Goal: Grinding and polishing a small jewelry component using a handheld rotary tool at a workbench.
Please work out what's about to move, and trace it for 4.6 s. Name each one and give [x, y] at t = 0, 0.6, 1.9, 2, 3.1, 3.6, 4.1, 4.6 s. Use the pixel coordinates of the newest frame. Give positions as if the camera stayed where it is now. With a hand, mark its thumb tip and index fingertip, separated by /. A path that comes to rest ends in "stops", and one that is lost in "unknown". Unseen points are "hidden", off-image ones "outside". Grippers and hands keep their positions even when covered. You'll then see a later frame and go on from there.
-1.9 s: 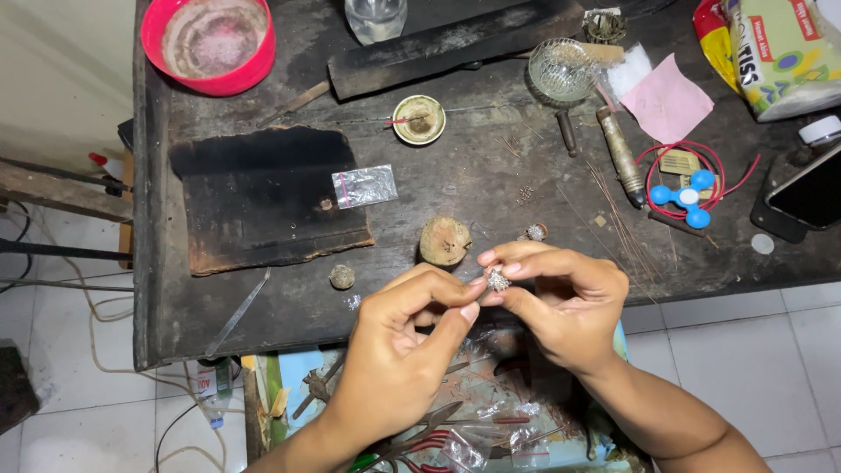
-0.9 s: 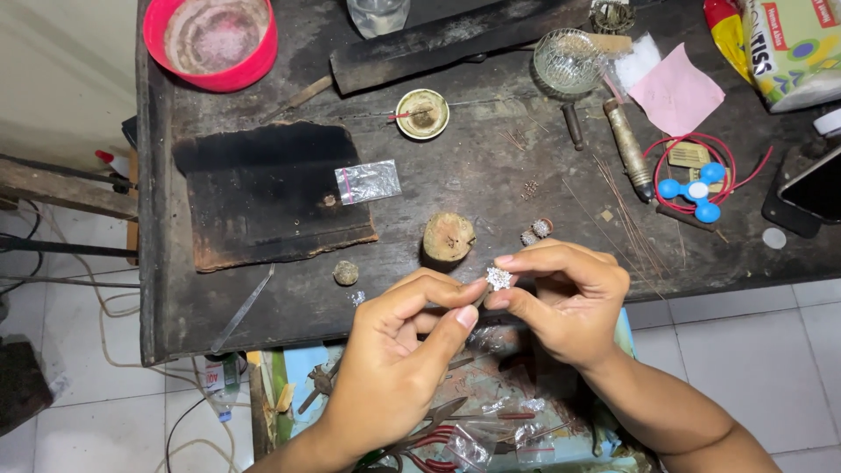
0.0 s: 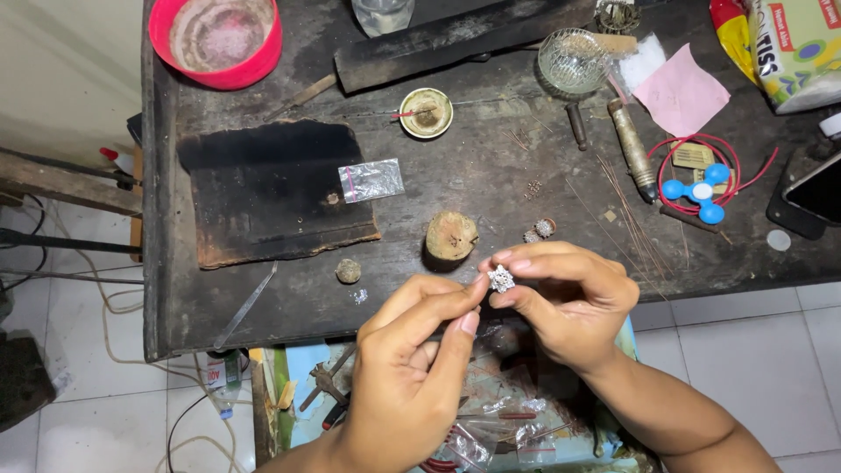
silver flower-shaped jewelry piece: [501, 279] [499, 283] [493, 280] [492, 280] [498, 243] [495, 240] stops
left hand: [469, 319]/[489, 290] [474, 315]/[496, 304] [459, 307]/[483, 300] [459, 307]/[483, 303] [315, 282]/[334, 254] [336, 298]/[350, 273] [333, 309]/[348, 277] [339, 313]/[347, 293]
right hand: [495, 293]/[516, 272] [506, 288]/[516, 290] [498, 283]/[506, 285] [498, 283]/[506, 285] [494, 253]/[512, 248] [492, 250]/[511, 242] stops

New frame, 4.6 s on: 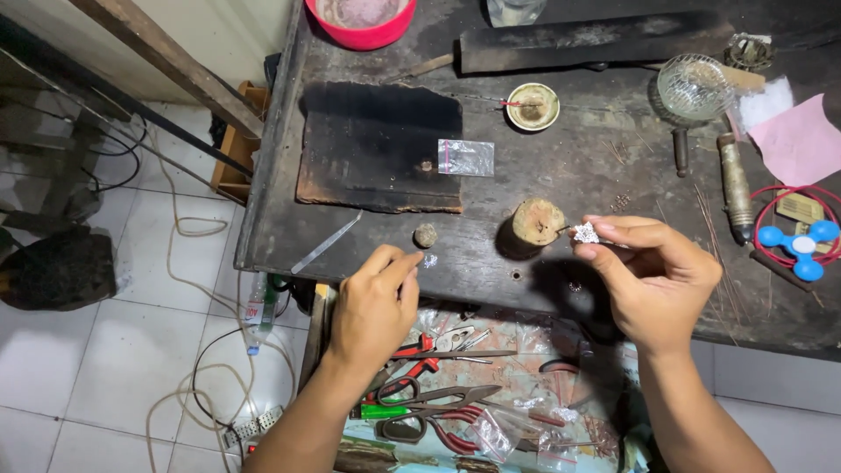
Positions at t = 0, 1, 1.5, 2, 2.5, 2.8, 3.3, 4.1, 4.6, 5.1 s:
silver flower-shaped jewelry piece: [585, 234] [585, 232] [588, 231] [590, 230] [589, 229] [589, 229] [586, 233] [574, 251] [575, 248] [567, 253]
thin metal pick tool: hidden [407, 279] [410, 276] [397, 276] [395, 275] [401, 267] [387, 264] [397, 254] [401, 252] [433, 264]
left hand: [411, 272]/[422, 256] [417, 270]/[420, 263] [418, 270]/[418, 266] [408, 265]/[414, 257] [403, 266]/[406, 261] [403, 268]/[405, 263] [403, 249]/[410, 243] [413, 248]/[418, 237] [415, 249]/[419, 239] [445, 271]/[455, 251]
right hand: [580, 243]/[601, 239] [579, 242]/[601, 238] [582, 241]/[603, 236] [585, 241]/[608, 234] [584, 238]/[607, 232] [583, 237]/[606, 233] [582, 246]/[603, 240] [569, 264]/[588, 245] [572, 261]/[592, 240] [565, 266]/[575, 249]

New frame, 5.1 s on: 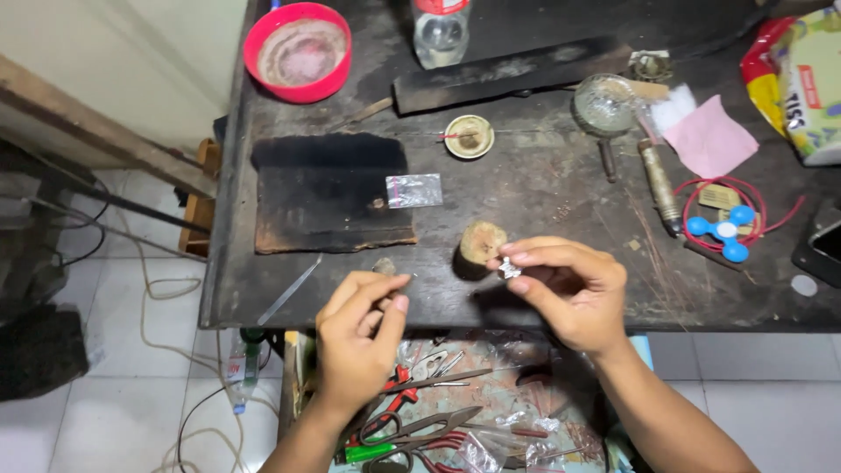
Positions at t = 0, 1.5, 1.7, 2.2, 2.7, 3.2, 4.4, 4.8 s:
silver flower-shaped jewelry piece: [509, 268] [512, 286] [511, 284] [510, 290] [509, 292] [508, 293] [527, 299] [530, 292]
left hand: [402, 300]/[408, 280] [471, 309]/[503, 283] [472, 309]/[502, 283] [467, 310]/[502, 288] [464, 310]/[501, 291] [465, 311]/[499, 292] [479, 322]/[514, 308] [477, 316]/[515, 294]
right hand: [510, 280]/[515, 263] [506, 298]/[517, 279] [504, 299]/[516, 279] [504, 301]/[512, 281] [501, 304]/[515, 285] [503, 305]/[517, 289] [517, 308]/[545, 313] [520, 304]/[547, 304]

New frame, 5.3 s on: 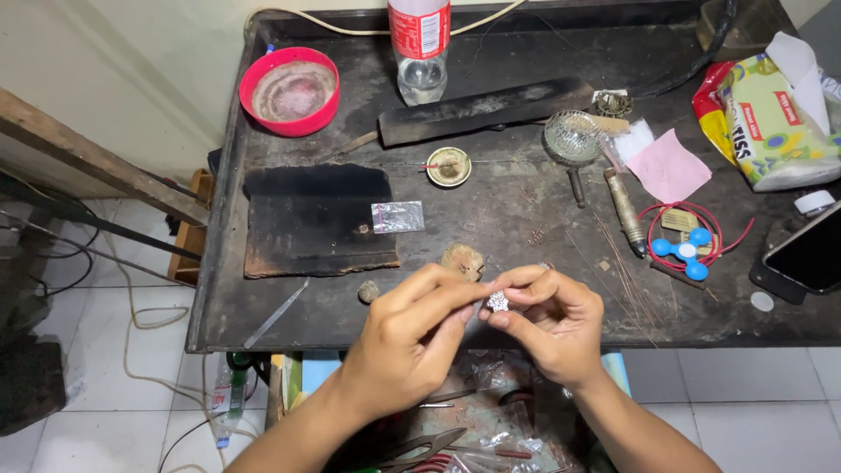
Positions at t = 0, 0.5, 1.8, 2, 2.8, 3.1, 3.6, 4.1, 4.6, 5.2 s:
silver flower-shaped jewelry piece: [497, 302] [505, 286] [498, 294] [495, 295] [492, 297] [490, 299] [486, 302] [491, 300] [497, 290] [494, 287]
left hand: [468, 307]/[496, 286] [479, 323]/[489, 284] [482, 328]/[498, 300] [480, 326]/[495, 311] [472, 325]/[493, 311] [468, 328]/[489, 314] [462, 329]/[485, 316] [395, 310]/[411, 281] [339, 316]/[349, 301] [350, 329]/[373, 298]
right hand: [494, 318]/[515, 310] [505, 300]/[525, 283] [507, 289]/[512, 313] [503, 290]/[508, 313] [499, 295]/[500, 306] [498, 298]/[498, 307] [499, 296]/[496, 310] [501, 307]/[505, 306] [507, 296]/[506, 287] [505, 293]/[507, 286]

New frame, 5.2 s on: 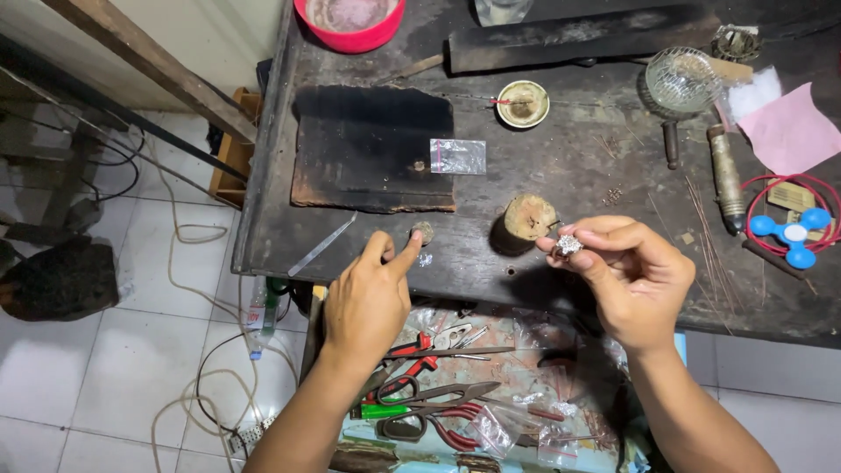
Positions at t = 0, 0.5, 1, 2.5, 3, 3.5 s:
left hand: [394, 270]/[420, 241] [400, 275]/[408, 258] stops

